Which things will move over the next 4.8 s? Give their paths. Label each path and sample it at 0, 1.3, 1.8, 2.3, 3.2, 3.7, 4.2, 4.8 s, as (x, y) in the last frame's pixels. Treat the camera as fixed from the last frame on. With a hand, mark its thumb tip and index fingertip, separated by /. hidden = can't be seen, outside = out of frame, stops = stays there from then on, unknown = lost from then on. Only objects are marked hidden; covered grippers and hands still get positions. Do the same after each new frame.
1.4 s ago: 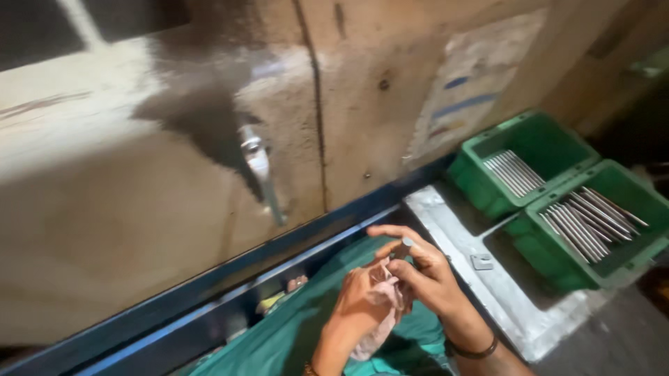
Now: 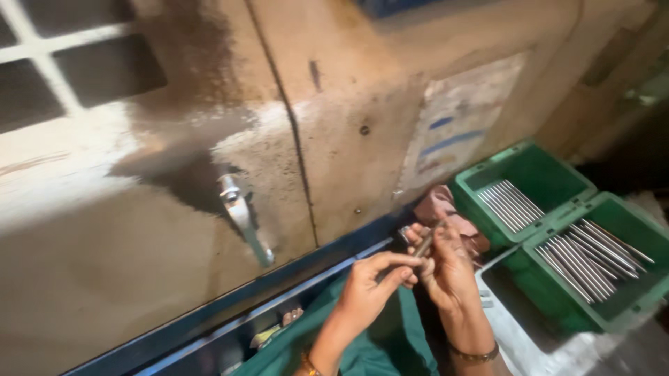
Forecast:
dull steel rod: (424, 244) (316, 310) (315, 286) (334, 214) (286, 114) (289, 113) stops
left hand: (407, 271)/(417, 263) (303, 317)/(309, 315) (306, 336)/(300, 330) (281, 267)/(280, 259) (201, 109)/(139, 46) (213, 109)/(94, 44) (220, 116)/(108, 34) (222, 119)/(121, 35)
right hand: (442, 232)/(438, 211) (318, 316)/(316, 307) (315, 302)/(310, 252) (327, 220)/(292, 198) (256, 108)/(264, 74) (263, 108)/(269, 75) (263, 104)/(269, 74) (266, 109)/(272, 77)

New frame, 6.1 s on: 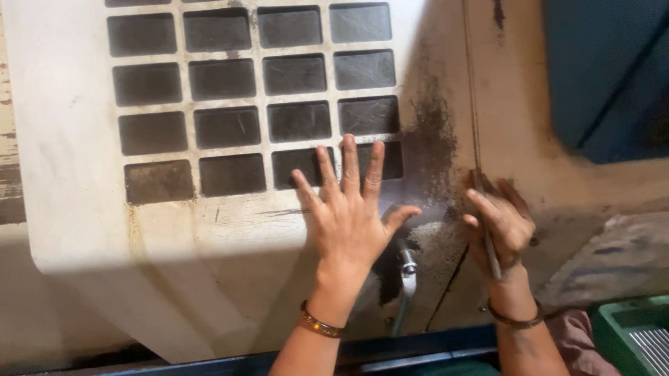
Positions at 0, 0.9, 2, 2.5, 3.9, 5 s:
dull steel rod: (486, 225) (485, 229) (469, 213) (472, 230) (501, 260) (448, 277)
left hand: (419, 208)/(378, 143) (414, 201)/(376, 141) (401, 216)/(379, 164) (432, 232)/(396, 183) (415, 261)/(416, 214) (395, 307)/(387, 274)
right hand: (464, 212)/(470, 190) (461, 213)/(467, 192) (450, 196)/(457, 183) (459, 204)/(466, 189) (508, 256)/(500, 224) (469, 268)/(423, 272)

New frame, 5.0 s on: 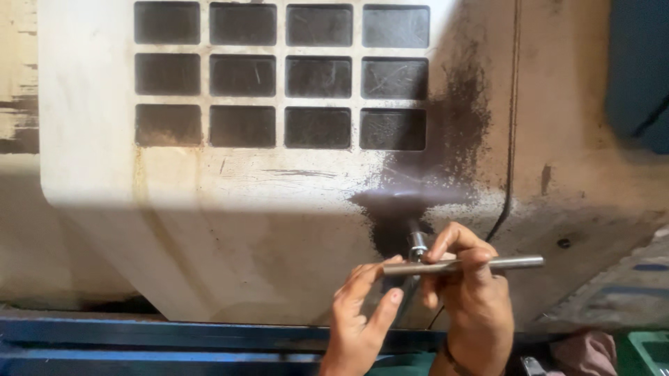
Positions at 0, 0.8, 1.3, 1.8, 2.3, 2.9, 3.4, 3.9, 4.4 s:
dull steel rod: (463, 265) (494, 293) (487, 280) (516, 251) (528, 238) (548, 236) (563, 241) (558, 242) (551, 241)
left hand: (399, 291)/(395, 256) (445, 348)/(440, 332) (404, 292)/(401, 266) (421, 277)/(439, 251) (425, 272)/(461, 242) (422, 270)/(457, 249) (411, 269)/(448, 244) (414, 262)/(447, 241) (413, 264)/(449, 243)
right hand: (488, 256)/(435, 258) (518, 282)/(472, 299) (484, 285)/(449, 258) (501, 247)/(500, 209) (528, 230)/(539, 206) (545, 226)/(548, 208) (557, 226)/(559, 206) (550, 227)/(547, 207) (546, 225)/(545, 206)

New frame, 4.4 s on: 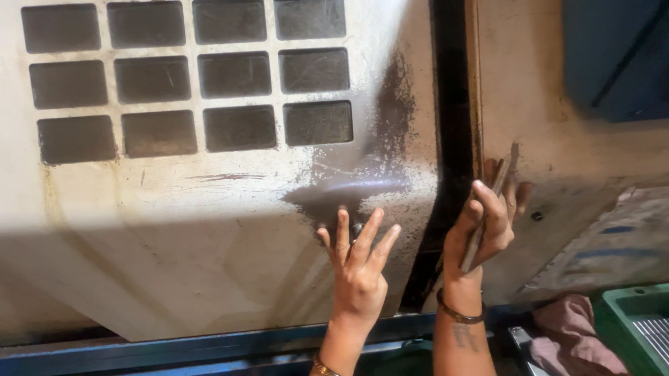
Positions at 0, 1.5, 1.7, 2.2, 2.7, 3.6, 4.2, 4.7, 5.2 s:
dull steel rod: (484, 216) (485, 217) (486, 216) (487, 216) (486, 217) (486, 218) (490, 218) (505, 230) (413, 229)
left hand: (366, 253)/(397, 229) (367, 252)/(399, 231) (366, 252)/(398, 231) (367, 250)/(400, 231) (368, 251)/(399, 231) (405, 156)/(421, 135) (398, 130)/(393, 71) stops
right hand: (477, 201)/(477, 183) (476, 203)/(474, 184) (475, 203)/(474, 184) (477, 204)/(474, 183) (477, 205)/(475, 185) (479, 201)/(479, 183) (481, 203)/(480, 185) (498, 215)/(490, 192) (391, 217)/(389, 200)

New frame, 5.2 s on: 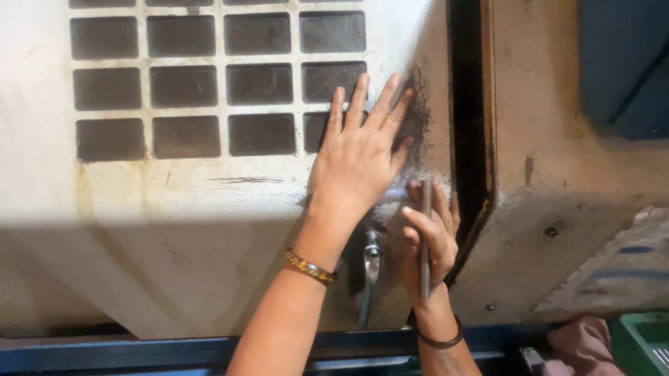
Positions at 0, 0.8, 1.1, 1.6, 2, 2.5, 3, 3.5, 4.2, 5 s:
dull steel rod: (425, 240) (439, 251) (430, 256) (428, 257) (426, 258) (441, 264) (609, 261) (576, 212) (418, 166) (422, 166)
shiny machined steel rod: hidden hidden hidden hidden hidden hidden hidden (431, 146) (406, 148) (430, 149)
left hand: (410, 142)/(409, 86) (423, 236)/(422, 214) (416, 245)/(418, 210) (412, 245)/(415, 210) (409, 248)/(408, 215) (398, 246)/(404, 213) (349, 253)/(392, 215) (335, 251)/(368, 214) (332, 257)/(362, 219) (332, 259)/(361, 223)
right hand: (404, 228)/(402, 210) (427, 247)/(426, 222) (417, 248)/(413, 231) (413, 247)/(409, 230) (407, 249)/(402, 232) (410, 255)/(404, 237) (574, 260)/(541, 219) (534, 209)/(496, 193) (410, 141)/(400, 135) (447, 130)/(424, 143)

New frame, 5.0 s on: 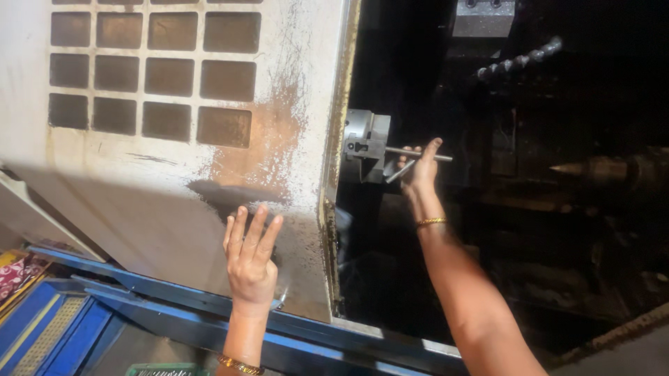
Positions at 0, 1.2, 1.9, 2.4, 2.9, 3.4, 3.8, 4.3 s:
dull steel rod: (401, 171) (394, 149) (394, 148) (391, 148) (398, 150) (398, 150) hidden hidden
sliding machine door with grid window: (136, 162) (136, 162) (136, 162) (136, 162) (136, 162) (202, 166) (227, 178) (377, 212)
shiny machined steel rod: (418, 155) (391, 157) (393, 156) (390, 158) (433, 193) outside outside outside
left hand: (256, 244)/(279, 216) (260, 244)/(282, 212) (258, 235)/(282, 207) (257, 233)/(271, 202) (260, 232)/(271, 195) (261, 239)/(267, 206) (334, 259)/(345, 219) (482, 296)/(517, 269)
right hand: (443, 136)/(417, 147) (377, 147)/(413, 142) (376, 149)/(409, 142) (371, 147)/(410, 138) (429, 192)/(425, 187) outside outside outside

